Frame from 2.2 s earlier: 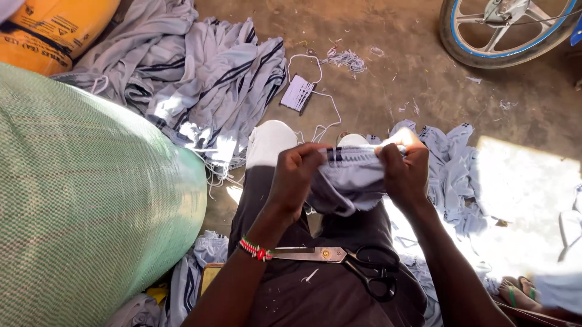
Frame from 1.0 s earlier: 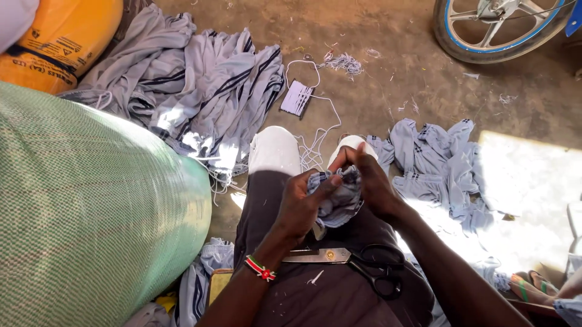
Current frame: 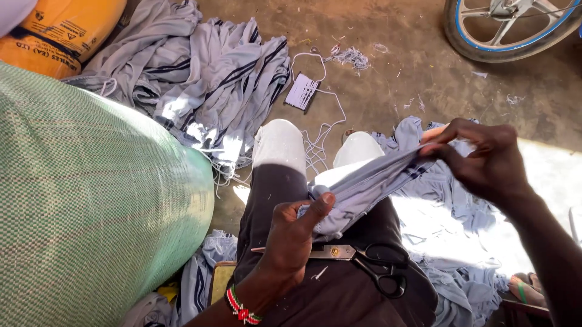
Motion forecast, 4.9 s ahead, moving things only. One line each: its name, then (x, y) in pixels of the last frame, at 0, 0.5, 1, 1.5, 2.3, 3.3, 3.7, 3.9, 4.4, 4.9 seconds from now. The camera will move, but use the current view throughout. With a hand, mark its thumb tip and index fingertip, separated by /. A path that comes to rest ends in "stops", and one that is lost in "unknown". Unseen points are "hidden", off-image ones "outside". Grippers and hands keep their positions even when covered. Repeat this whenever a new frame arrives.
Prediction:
grey shorts with navy stripes: (364, 189) (365, 163) (365, 181) (360, 182) (352, 180) (339, 190) (370, 185) (351, 195) (275, 171) (290, 132)
long metal threading needle: hidden hidden hidden hidden hidden (393, 162) (445, 123) hidden hidden hidden
white drawstring cord: (316, 150) (316, 150) (316, 150) (316, 150) (316, 150) (316, 150) (337, 153) (337, 147) (405, 166) (373, 190)
left hand: (326, 199)/(337, 216) (348, 180)/(349, 218) (353, 148)/(347, 148) (337, 175)/(340, 164) (336, 150)/(331, 134) (340, 177)/(341, 181) (360, 189)/(341, 217) (344, 183)/(327, 211) (214, 134)/(211, 150) (337, 162)/(330, 163)
right hand: (426, 156)/(427, 150) (411, 137)/(407, 124) (370, 145)/(372, 129) (369, 160)/(368, 158) (370, 151)/(370, 163) (384, 155)/(363, 155) (427, 121)/(419, 128) (415, 139)/(419, 144) (534, 152)/(536, 157) (388, 151)/(378, 151)

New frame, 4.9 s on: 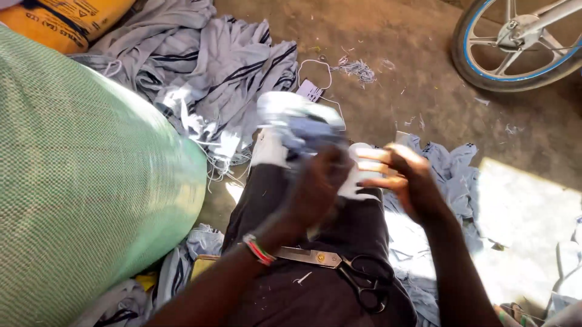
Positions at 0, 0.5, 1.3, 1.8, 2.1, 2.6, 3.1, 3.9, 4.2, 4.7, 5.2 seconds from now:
grey shorts with navy stripes: (305, 132) (346, 186) (318, 156) (358, 183) (382, 197) (377, 176) (372, 170) (372, 170) (372, 170) (372, 170) (366, 131)
black-handled tailor's scissors: (327, 260) (327, 260) (327, 260) (327, 260) (327, 260) (327, 260) (343, 253) (314, 210) (342, 242) (348, 247) (348, 247)
long metal threading needle: hidden hidden (355, 122) hidden hidden hidden hidden hidden hidden (425, 168) (392, 177)
white drawstring cord: (376, 197) (312, 231) (324, 121) (201, 123) (249, 145) (342, 185) (298, 196) (257, 197) (285, 198) (424, 162) (362, 175)
left hand: (348, 166)/(341, 166) (327, 170)/(327, 152) (291, 112)/(284, 110) (282, 120)/(263, 109) (285, 118)/(278, 89) (352, 143)/(359, 164) (294, 180)/(301, 192) (269, 182)/(275, 193) (259, 182)/(267, 184) (397, 183)/(400, 182) (369, 77)/(365, 76)
right hand: (398, 163)/(388, 162) (368, 182)/(368, 174) (335, 160)/(341, 149) (435, 243)/(448, 237) (512, 304)/(526, 289) (422, 247)/(426, 238) (402, 280)/(388, 261) (331, 242)/(350, 223) (370, 292)/(385, 259) (383, 189)/(400, 181) (365, 186)/(374, 194)

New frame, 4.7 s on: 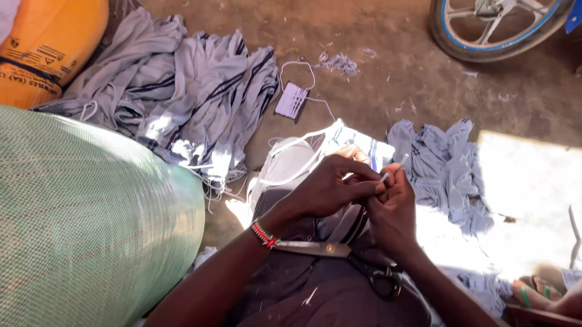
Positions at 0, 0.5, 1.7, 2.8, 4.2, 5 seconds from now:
grey shorts with navy stripes: (359, 150) (335, 133) (52, 75) stops
long metal threading needle: (398, 167) (366, 179) (368, 149) (300, 192) (289, 211) (292, 211)
white drawstring cord: (384, 178) (325, 195) (328, 160) (315, 170) (300, 172) (307, 172)
left hand: (370, 188)/(374, 185) (332, 74)/(328, 74) (321, 285)/(317, 266) (300, 174)/(300, 170) (303, 179)/(297, 175) (312, 179)/(306, 175)
right hand: (358, 194)/(375, 183) (339, 192)/(350, 199) (343, 140)/(338, 158) (304, 171)/(306, 165) (299, 168)/(300, 174) (309, 169)/(306, 164)

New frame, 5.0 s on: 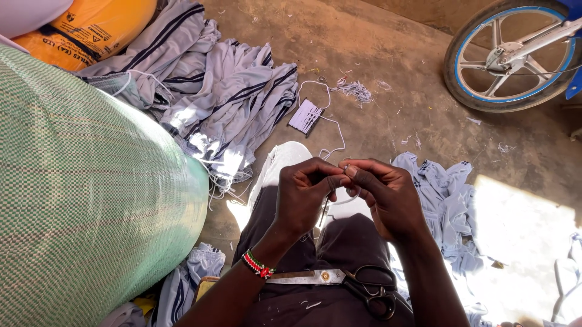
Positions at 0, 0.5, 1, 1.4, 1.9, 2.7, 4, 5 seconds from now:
long metal threading needle: (326, 204) (327, 200) (328, 201) (332, 205) (337, 195) (335, 194) (316, 196) (354, 149)
white drawstring cord: (344, 171) (348, 169) (345, 170) (346, 168) (346, 172) (345, 168) (361, 163) (350, 183)
left hand: (348, 178)/(342, 174) (349, 182)/(344, 177) (349, 177)/(343, 173) (348, 176)/(346, 172) (343, 177)/(343, 175) (346, 178)/(346, 177) (321, 184)/(323, 179) outside
right hand: (347, 167)/(342, 164) (352, 173)/(350, 179) (349, 168)/(344, 166) (352, 166)/(349, 169) (346, 170)/(346, 171) (349, 169)/(348, 165) (398, 151)/(424, 113) unknown

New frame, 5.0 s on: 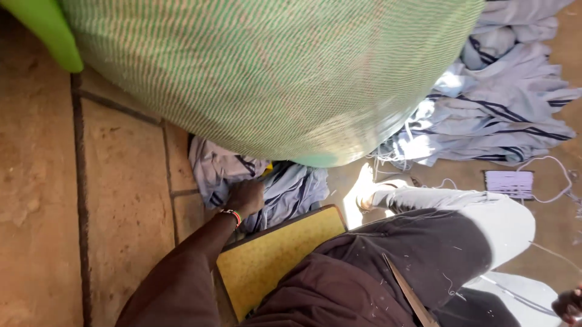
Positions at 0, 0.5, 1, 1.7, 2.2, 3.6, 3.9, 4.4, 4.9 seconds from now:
grey shorts with navy stripes: (277, 193) (395, 169) outside (535, 286) outside outside outside outside outside
white drawstring cord: outside (518, 312) outside outside outside outside hidden hidden hidden
left hand: (260, 194)/(256, 194) (406, 145)/(389, 144) unknown

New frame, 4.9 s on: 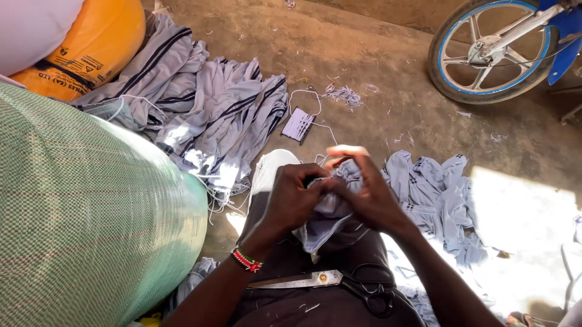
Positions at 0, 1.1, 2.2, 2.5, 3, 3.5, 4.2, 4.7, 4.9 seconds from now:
grey shorts with navy stripes: (332, 211) (334, 203) (341, 198) (345, 184) (348, 195) (350, 203) (350, 215) (355, 195) (348, 202)
left hand: (331, 187)/(329, 184) (333, 180)/(329, 185) (335, 169)/(340, 160) (324, 171)/(326, 170) (337, 186)/(334, 187) (330, 188)/(329, 189) (359, 198)/(338, 211) (335, 190)/(339, 214) (326, 190)/(318, 215)
right hand: (330, 181)/(335, 173) (344, 160)/(343, 187) (334, 164)/(341, 165) (362, 167)/(370, 172) (354, 174)/(363, 181) (361, 181)/(364, 182) (373, 199)/(370, 207) (401, 171)/(405, 166) (396, 196)/(390, 155)

